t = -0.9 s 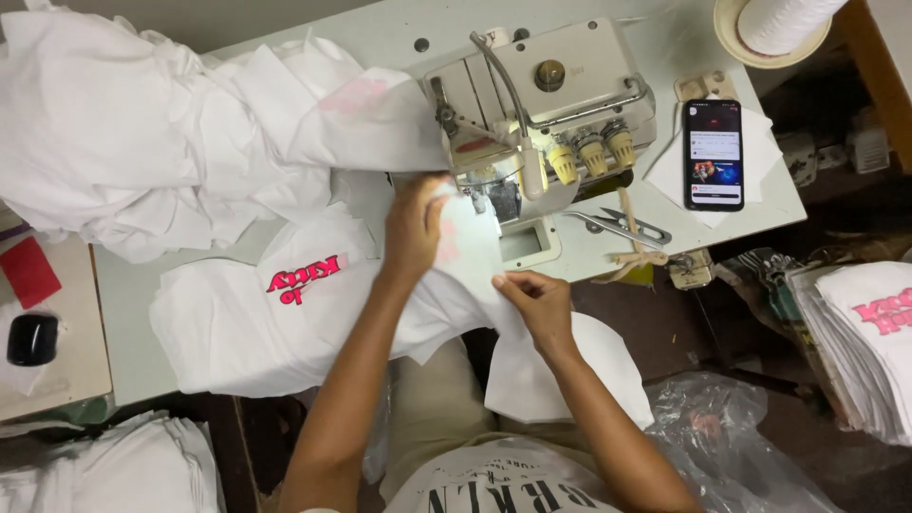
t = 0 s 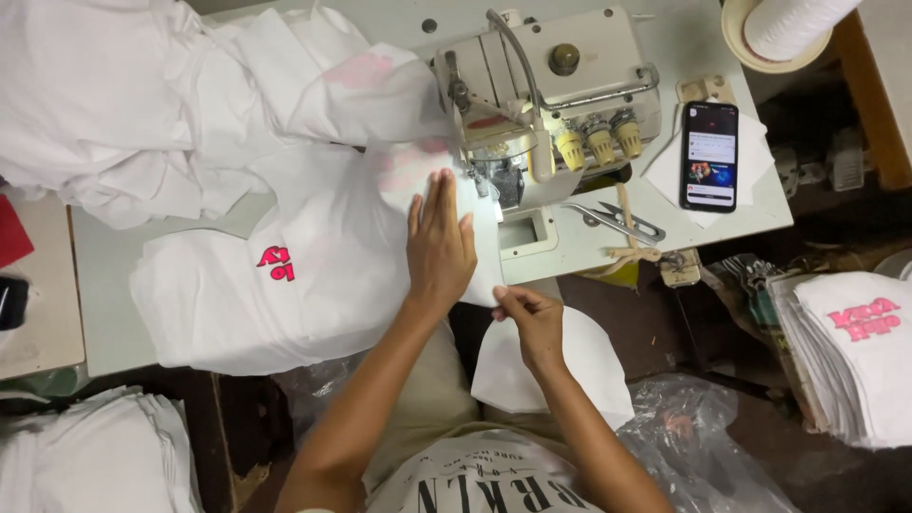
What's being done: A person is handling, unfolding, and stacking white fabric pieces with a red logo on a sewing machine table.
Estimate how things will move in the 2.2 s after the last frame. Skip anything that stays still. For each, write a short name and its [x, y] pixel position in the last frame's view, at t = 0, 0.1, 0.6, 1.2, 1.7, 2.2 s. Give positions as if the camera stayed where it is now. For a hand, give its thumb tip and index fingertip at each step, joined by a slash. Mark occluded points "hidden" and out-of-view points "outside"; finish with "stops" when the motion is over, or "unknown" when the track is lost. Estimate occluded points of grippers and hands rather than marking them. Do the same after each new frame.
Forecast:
white fabric piece with faint pink logo: [399, 214] [392, 207] [377, 142] [299, 118] [305, 109] [305, 109]
white fabric piece with red logo: [254, 296] [254, 296] [254, 296] [254, 296] [265, 299] [255, 328]
left hand: [468, 214]/[451, 176] [463, 194]/[443, 154] [405, 122]/[372, 88] [315, 121]/[308, 124] [347, 215]/[335, 221] [345, 184]/[336, 167]
right hand: [496, 288]/[496, 288] [495, 269]/[493, 272] [488, 223]/[489, 246] [539, 290]/[536, 312] [416, 308]/[420, 303] [393, 320]/[393, 315]

